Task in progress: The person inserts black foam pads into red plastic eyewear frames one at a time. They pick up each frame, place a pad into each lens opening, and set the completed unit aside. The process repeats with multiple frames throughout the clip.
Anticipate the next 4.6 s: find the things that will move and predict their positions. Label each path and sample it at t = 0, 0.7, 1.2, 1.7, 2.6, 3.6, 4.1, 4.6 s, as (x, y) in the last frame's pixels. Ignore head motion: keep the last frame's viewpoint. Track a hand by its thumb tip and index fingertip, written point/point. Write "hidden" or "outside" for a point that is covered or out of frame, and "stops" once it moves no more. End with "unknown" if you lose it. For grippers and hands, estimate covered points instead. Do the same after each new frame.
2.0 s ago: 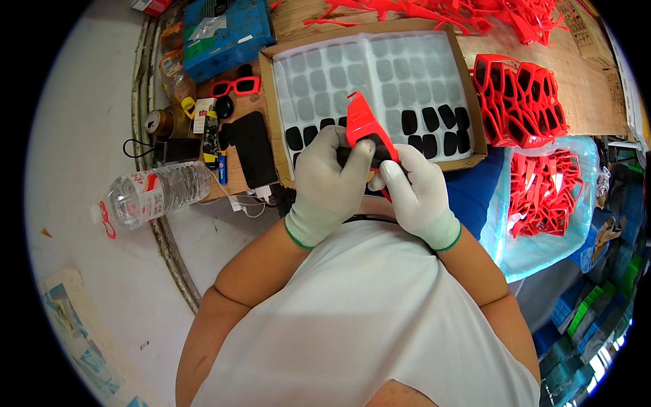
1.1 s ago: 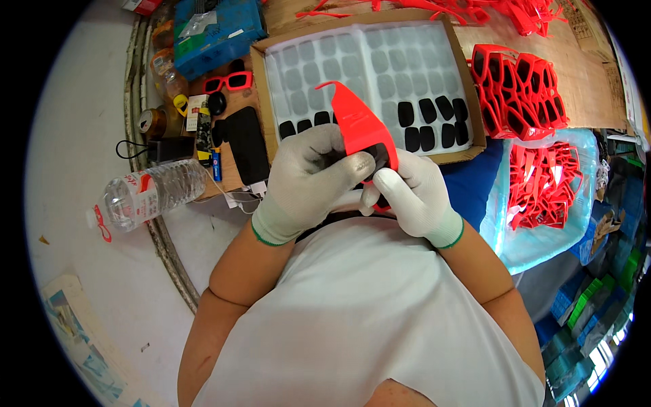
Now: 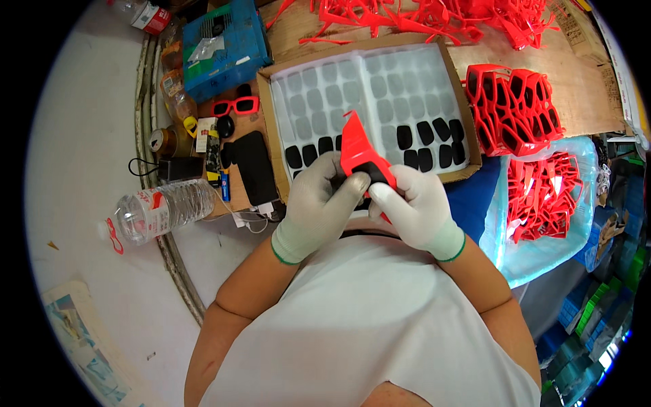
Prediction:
red plastic sunglasses frame: (366, 163) (419, 155) (541, 98) (547, 89) (547, 89) hidden hidden hidden
red plastic sunglasses frame: hidden hidden (321, 9) (334, 22) (378, 151) (356, 159) (356, 169) (380, 190)
black lens insert: (404, 137) (404, 137) (404, 137) (404, 137) (377, 166) (359, 155) (363, 164) (386, 187)
left hand: (360, 177)/(363, 171) (369, 109)/(370, 93) outside (340, 29)/(339, 26) (370, 173)/(373, 168) (349, 172)/(356, 170) (347, 181)/(356, 176) (368, 203)/(384, 195)
right hand: (376, 187)/(378, 199) (444, 162)/(442, 143) (554, 92)/(551, 103) (511, 121)/(515, 107) (398, 176)/(399, 157) (360, 385)/outside (400, 203)/(421, 173) (398, 182)/(383, 183)

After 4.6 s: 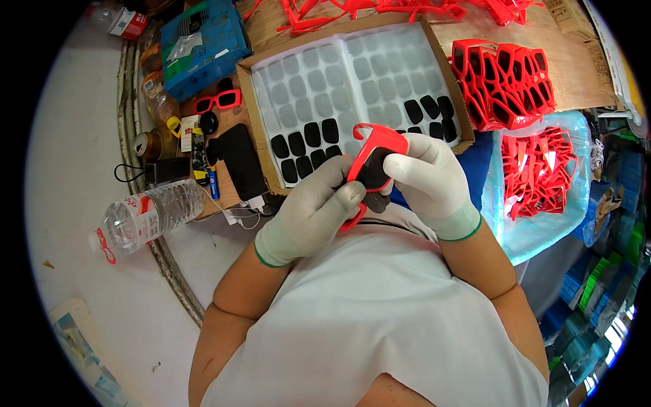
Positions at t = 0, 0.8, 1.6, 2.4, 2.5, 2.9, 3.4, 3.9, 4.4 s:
red plastic sunglasses frame: (370, 171) (376, 158) (354, 162) (365, 166) (364, 167) (374, 163) (373, 159) (371, 163) (370, 165)
black lens insert: (376, 169) (376, 164) (359, 167) (369, 169) (370, 171) (379, 171) (379, 167) (377, 175) (375, 179)
left hand: (358, 186)/(375, 176) (353, 180)/(366, 173) (341, 181)/(348, 176) (349, 186)/(361, 177) (350, 186)/(363, 178) (354, 181)/(364, 182) (359, 181)/(366, 186) (362, 195)/(358, 177) (366, 190)/(358, 175)
right hand: (389, 161)/(373, 163) (395, 157)/(380, 161) (371, 162)/(365, 173) (387, 159)/(366, 161) (392, 160)/(365, 158) (401, 160)/(374, 158) (402, 157)/(376, 158) (388, 177)/(377, 178) (377, 177)/(376, 175)

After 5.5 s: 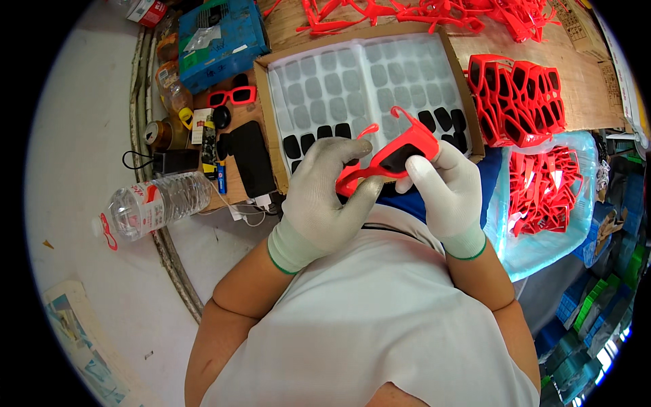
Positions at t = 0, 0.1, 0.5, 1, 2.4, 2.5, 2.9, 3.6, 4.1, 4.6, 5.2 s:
red plastic sunglasses frame: (387, 163) (388, 161) (361, 153) (349, 162) (369, 170) (372, 163) (377, 160) (377, 171) (380, 179) stops
black lens insert: (400, 159) (402, 157) (372, 176) (366, 176) (381, 150) (379, 155) (382, 171) (381, 180) (384, 184) (382, 188) (388, 185)
left hand: (367, 182)/(360, 150) (366, 181)/(360, 152) (368, 169)/(380, 173) (359, 178)/(362, 166) (367, 177)/(382, 166) (364, 180)/(376, 173) (363, 191)/(377, 183) (364, 197)/(374, 188) (364, 193)/(374, 191) (368, 199)/(371, 194) (368, 200)/(376, 195)
right hand: (413, 162)/(399, 154) (416, 160)/(402, 150) (403, 197)/(385, 185) (381, 190)/(373, 180) (401, 154)/(400, 130) (404, 153)/(415, 116) (393, 163)/(377, 163) (393, 174)/(382, 182) (399, 178)/(378, 177) (394, 187)/(380, 181) (407, 172)/(388, 176)

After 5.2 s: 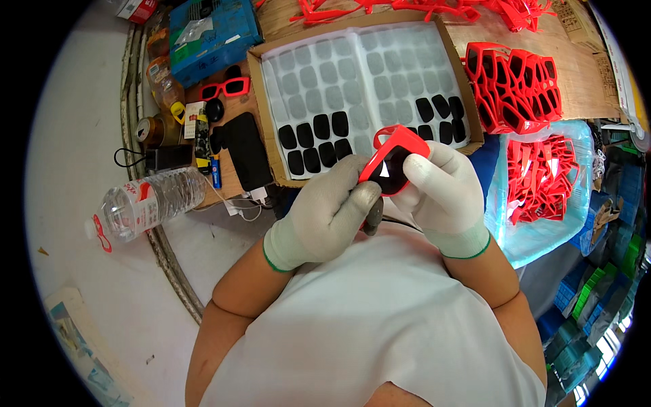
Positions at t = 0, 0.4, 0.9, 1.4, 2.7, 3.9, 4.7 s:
red plastic sunglasses frame: (388, 166) (395, 162) (394, 162) (388, 164) (440, 91) (382, 147) (381, 130)
black lens insert: (392, 171) (398, 171) (398, 172) (389, 175) (454, 123) (402, 198) hidden
black lens insert: (340, 123) (340, 123) (340, 123) (340, 123) hidden (386, 156) (389, 147)
left hand: (372, 187)/(379, 182) (377, 186)/(385, 188) (374, 184)/(380, 182) (381, 189)/(370, 183) (338, 119)/(318, 109) (372, 155)/(376, 146) (377, 146)/(375, 137)
right hand: (411, 157)/(392, 162) (421, 157)/(398, 161) (418, 168)/(399, 167) (398, 178)/(401, 185) (467, 129)/(441, 108) (400, 176)/(384, 179) (406, 164)/(394, 161)

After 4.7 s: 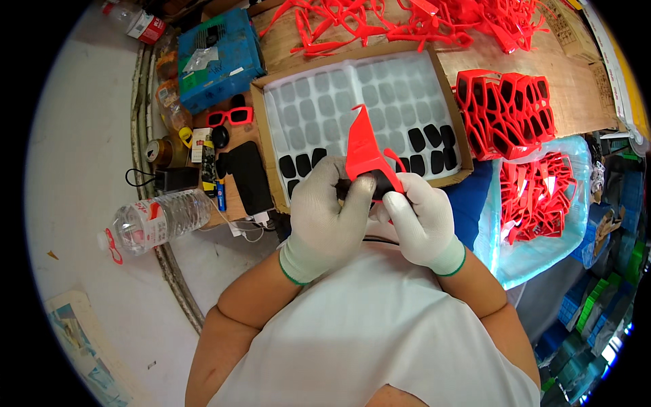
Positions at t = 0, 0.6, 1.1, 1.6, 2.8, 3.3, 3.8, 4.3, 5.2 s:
red plastic sunglasses frame: (368, 167) (363, 186) (364, 181) (354, 191) (353, 170) (357, 189) (363, 175) (330, 176) (359, 190)
black lens insert: (373, 184) (369, 207) (369, 198) (364, 213) (359, 184) (358, 190) (361, 186) hidden hidden
left hand: (364, 182)/(363, 173) (356, 209)/(363, 200) (360, 193)/(366, 183) (351, 220)/(366, 211) (350, 184)/(350, 184) (340, 186)/(349, 183) (358, 191)/(358, 165) (308, 159)/(303, 144) (362, 188)/(339, 161)
right hand: (391, 198)/(381, 194) (386, 218)/(366, 211) (384, 210)/(374, 212) (370, 225)/(368, 230) (367, 201)/(370, 206) (378, 217)/(363, 203) (381, 211)/(370, 192) (417, 229)/(410, 206) (377, 207)/(373, 200)

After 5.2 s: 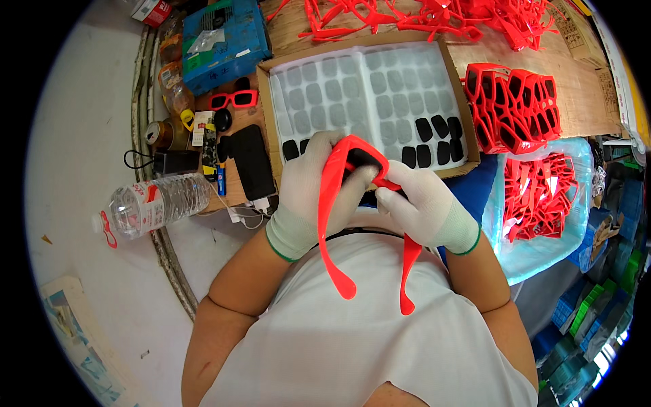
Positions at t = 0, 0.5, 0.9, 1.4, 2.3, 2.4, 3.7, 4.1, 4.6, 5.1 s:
red plastic sunglasses frame: (366, 175) (438, 130) (454, 138) (499, 99) (548, 111) (543, 116) (367, 192) (363, 210) (543, 148) (580, 121)
left hand: (370, 173)/(346, 145) (328, 137)/(322, 120) (320, 129)/(316, 119) (350, 75)/(342, 69) (427, 94)/(428, 97) (429, 100)/(430, 108) (410, 172)/(409, 166) (403, 179)/(403, 171) (307, 128)/(307, 112) (347, 118)/(344, 109)
right hand: (384, 193)/(380, 186) (434, 152)/(418, 129) (446, 154)/(441, 117) (505, 132)/(499, 122) (516, 134)/(524, 99) (507, 134)/(515, 102) (391, 185)/(380, 197) (387, 193)/(383, 207) (524, 157)/(511, 114) (580, 113)/(582, 107)

